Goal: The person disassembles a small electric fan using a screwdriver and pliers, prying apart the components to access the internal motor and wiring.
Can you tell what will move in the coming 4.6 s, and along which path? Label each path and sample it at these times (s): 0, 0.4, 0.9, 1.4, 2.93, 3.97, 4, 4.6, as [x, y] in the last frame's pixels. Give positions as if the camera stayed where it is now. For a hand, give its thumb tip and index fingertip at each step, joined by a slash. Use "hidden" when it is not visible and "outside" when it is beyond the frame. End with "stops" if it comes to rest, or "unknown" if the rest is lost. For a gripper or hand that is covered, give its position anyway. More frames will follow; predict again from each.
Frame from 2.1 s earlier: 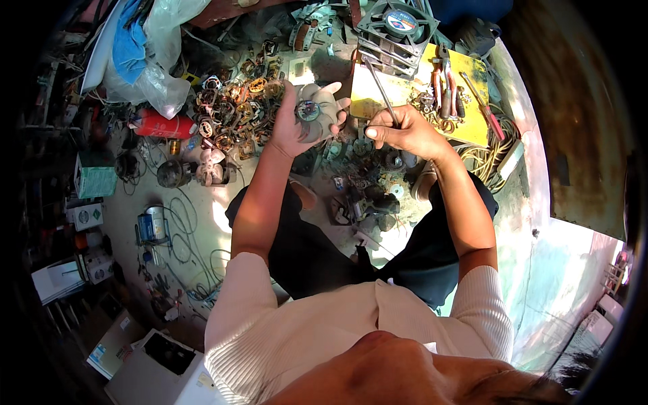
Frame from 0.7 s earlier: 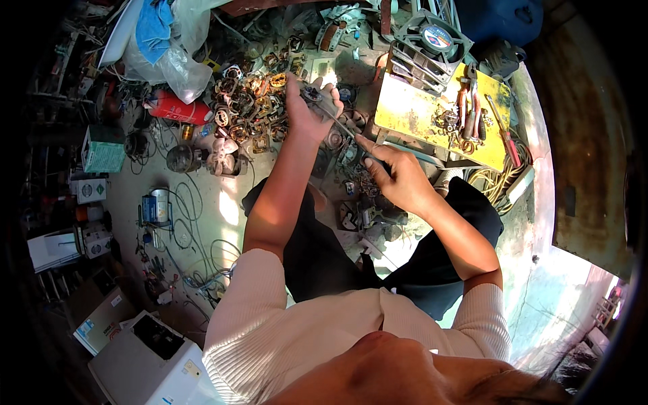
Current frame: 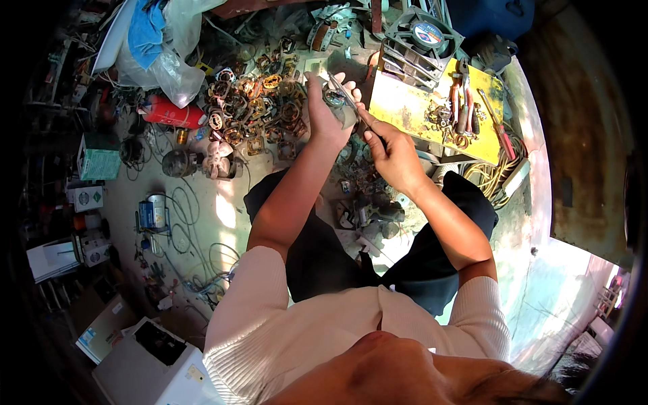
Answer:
small gray fan rotor with motor: [337, 101] [314, 97] [312, 100] [314, 100] [317, 101] [324, 107] [324, 107] [332, 118]
long screwdriver with dark handle: [357, 111] [356, 120] [353, 129] [350, 128] [337, 129] [355, 132] [355, 132] [368, 133]
left hand: [304, 77]/[342, 77] [298, 76]/[317, 73] [301, 82]/[312, 72] [305, 83]/[317, 74] [276, 81]/[313, 81] [307, 83]/[331, 91] [307, 84]/[332, 92] [317, 86]/[348, 109]
right hand: [369, 136]/[360, 110] [374, 149]/[361, 122] [373, 156]/[358, 131] [370, 158]/[355, 133] [348, 161]/[340, 131] [374, 154]/[354, 128] [375, 155]/[354, 129] [393, 156]/[367, 133]

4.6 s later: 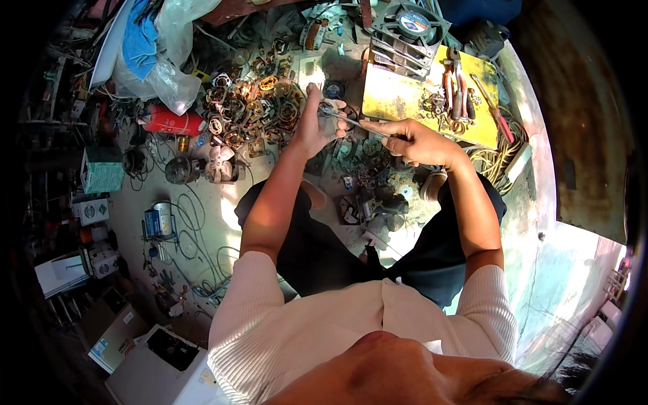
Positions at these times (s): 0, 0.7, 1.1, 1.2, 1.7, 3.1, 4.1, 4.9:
small gray fan rotor with motor: [326, 113] [328, 117] [316, 105] [315, 104] [311, 91] [315, 92] [303, 97] [304, 89]
long screwdriver with dark handle: [362, 126] [364, 128] [341, 129] [339, 129] [344, 118] [333, 112] [340, 122] [338, 109]
left hand: [309, 83]/[342, 104] [313, 85]/[344, 108] [289, 88]/[326, 94] [290, 85]/[325, 91] [274, 62]/[318, 64] [293, 79]/[302, 79] [289, 76]/[298, 84] [285, 74]/[297, 78]
right hand: [389, 146]/[362, 126] [387, 146]/[362, 127] [352, 151]/[341, 126] [349, 154]/[342, 128] [362, 144]/[346, 116] [341, 136]/[339, 109] [358, 144]/[342, 123] [353, 136]/[340, 111]

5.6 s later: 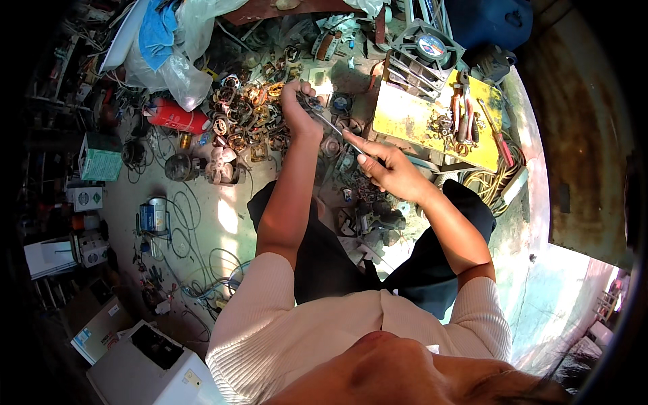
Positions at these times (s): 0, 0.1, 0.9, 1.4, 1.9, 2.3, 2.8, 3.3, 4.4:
long screwdriver with dark handle: [344, 137] [345, 137] [348, 138] [342, 139] [349, 127] [344, 136] [343, 138] [338, 140] [361, 135]
left hand: [292, 82]/[296, 90] [295, 82]/[298, 88] [300, 84]/[299, 86] [298, 83]/[298, 86] [287, 79]/[295, 90] [281, 82]/[292, 91] [285, 85]/[297, 93] [286, 92]/[298, 97] [295, 75]/[329, 76]
right hand: [360, 161]/[345, 137] [361, 160]/[346, 137] [362, 158]/[347, 133] [349, 167]/[343, 137] [360, 150]/[351, 123] [359, 161]/[346, 136] [355, 163]/[345, 134] [346, 168]/[341, 138] [382, 160]/[364, 134]

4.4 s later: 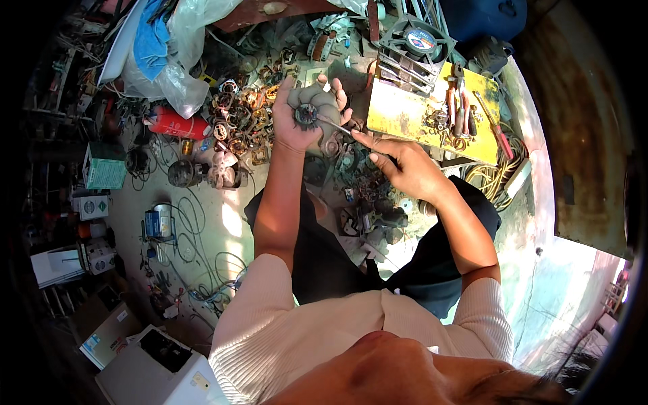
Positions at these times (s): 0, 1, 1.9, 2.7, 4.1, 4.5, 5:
small gray fan rotor with motor: [310, 112] [322, 128] [328, 109] [334, 103] [324, 105] stops
long screwdriver with dark handle: [353, 135] [356, 137] [365, 126] [368, 123] [355, 130] stops
left hand: [286, 78]/[319, 77] [309, 83]/[344, 102] [307, 86]/[339, 86] [311, 84]/[354, 99] [305, 89]/[320, 87] [310, 87]/[322, 84] [309, 90]/[315, 82]
right hand: [376, 159]/[356, 133] [379, 158]/[356, 137] [376, 146]/[362, 122] [380, 144]/[364, 121] [364, 151]/[353, 128] stops

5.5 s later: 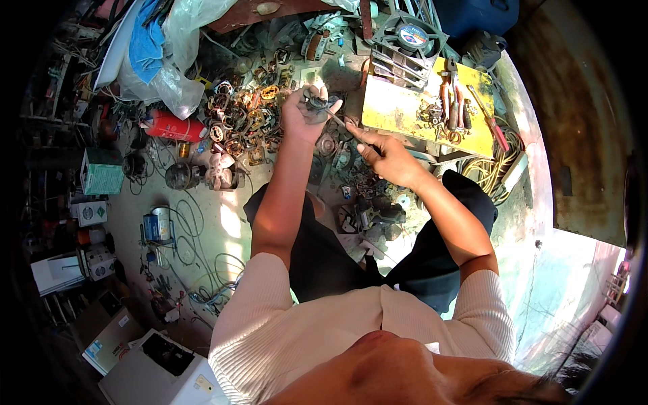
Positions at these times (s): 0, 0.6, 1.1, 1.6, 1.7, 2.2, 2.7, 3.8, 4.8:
long screwdriver with dark handle: [348, 128] [349, 128] [354, 119] [355, 125] [354, 125] [352, 126] [343, 128] [350, 114] [341, 122]
left hand: [302, 90]/[306, 84] [312, 100]/[315, 92] [296, 94]/[295, 87] [309, 96]/[308, 84] [309, 96]/[307, 84] [313, 95]/[309, 81] [295, 88]/[304, 82] [301, 90]/[314, 83] [304, 82]/[296, 71]
right hand: [359, 148]/[347, 125] [349, 147]/[345, 123] [365, 143]/[351, 119] [367, 146]/[353, 124] [368, 147]/[354, 125] [363, 149]/[351, 126] [351, 150]/[344, 125] [353, 139]/[352, 112] [351, 149]/[341, 126]

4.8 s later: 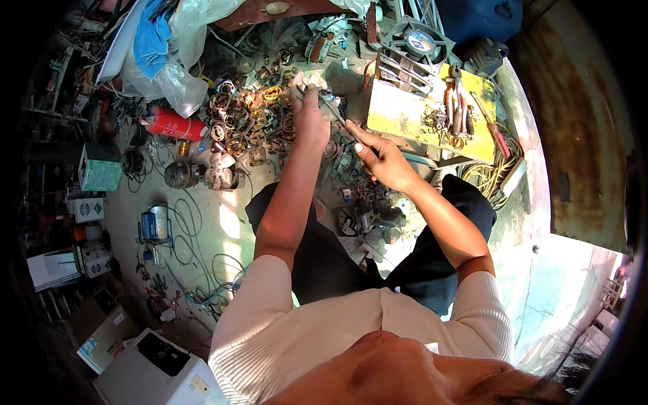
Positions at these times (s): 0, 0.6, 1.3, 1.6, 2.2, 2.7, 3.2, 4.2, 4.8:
small gray fan rotor with motor: [320, 102] [331, 103] [320, 106] [320, 105] [331, 120] [334, 114] [377, 117] [385, 114] [385, 114]
long screwdriver with dark handle: [346, 125] [346, 125] [361, 122] [365, 123] [371, 131] [380, 125] [393, 105] [340, 113] [338, 125]
left hand: [310, 84]/[301, 72] [325, 90]/[320, 79] [311, 95]/[321, 92] [308, 95]/[317, 95] [326, 102]/[333, 101] [321, 95]/[331, 99] [371, 101]/[371, 93] [329, 133]/[333, 112] [320, 138]/[322, 124]
right hand: [355, 152]/[346, 128] [352, 150]/[350, 122] [375, 144]/[363, 120] [379, 146]/[366, 123] [387, 150]/[370, 129] [395, 144]/[381, 122] [389, 133]/[393, 108] [429, 116]/[427, 113] [469, 118]/[479, 118]

